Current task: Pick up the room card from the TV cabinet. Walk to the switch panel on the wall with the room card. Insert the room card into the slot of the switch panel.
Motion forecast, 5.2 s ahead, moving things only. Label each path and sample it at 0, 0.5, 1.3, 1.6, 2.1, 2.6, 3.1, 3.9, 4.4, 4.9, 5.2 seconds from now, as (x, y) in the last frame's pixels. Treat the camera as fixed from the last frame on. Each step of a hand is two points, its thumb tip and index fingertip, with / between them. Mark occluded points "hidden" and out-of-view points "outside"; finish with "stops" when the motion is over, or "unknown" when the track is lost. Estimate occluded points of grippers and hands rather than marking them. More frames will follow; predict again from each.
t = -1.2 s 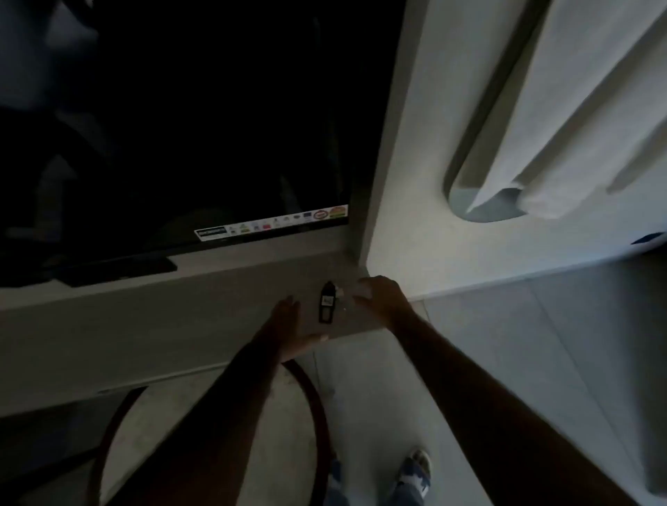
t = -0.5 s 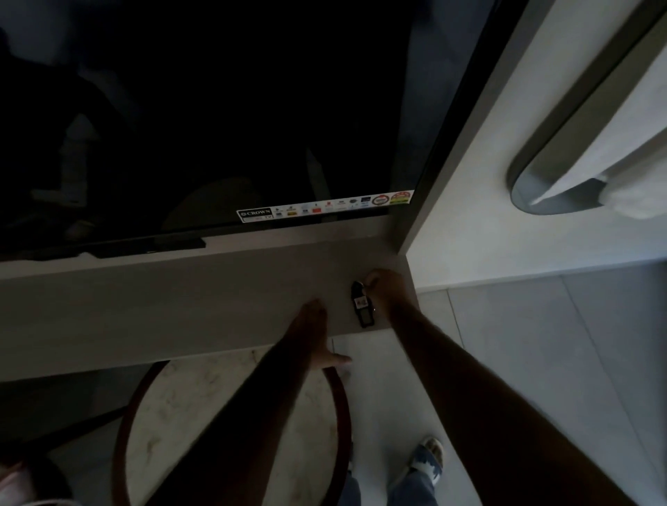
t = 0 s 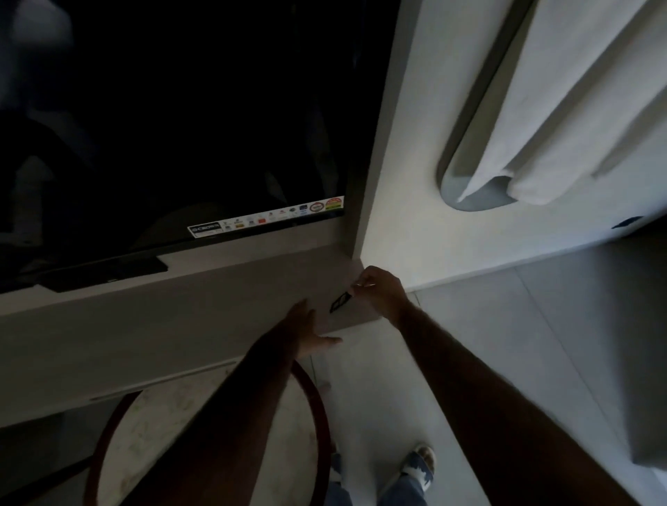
black room key card with QR sticker and key: (341, 302) (457, 280) outside outside outside outside outside outside outside outside outside
left hand: (343, 338)/(312, 301) (428, 322)/(395, 271) outside outside outside outside outside outside outside outside outside
right hand: (351, 295)/(361, 291) (473, 284)/(487, 272) outside outside outside outside outside outside outside outside outside

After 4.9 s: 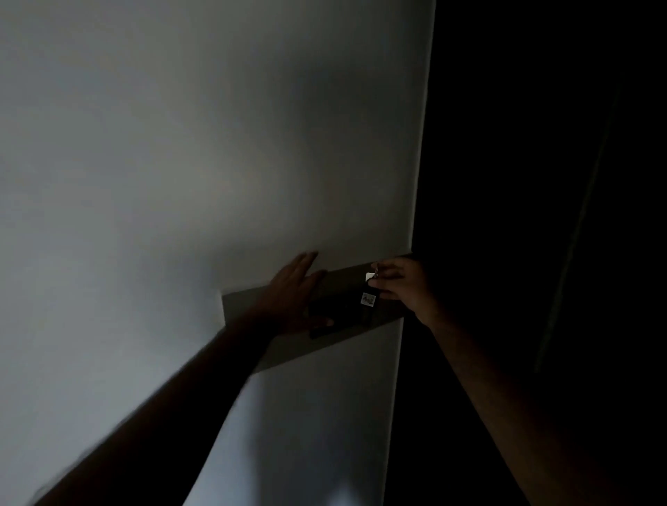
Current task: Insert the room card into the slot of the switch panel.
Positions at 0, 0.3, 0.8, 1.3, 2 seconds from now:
black room key card with QR sticker and key: (368, 300) (364, 286) (354, 283) (348, 290) (349, 294)
left hand: (332, 319)/(322, 267) (341, 307)/(322, 261) (322, 248)/(287, 205) stops
right hand: (371, 286)/(373, 269) (364, 273)/(362, 254) (355, 272)/(352, 265) (350, 280)/(347, 273) (352, 284)/(345, 277)

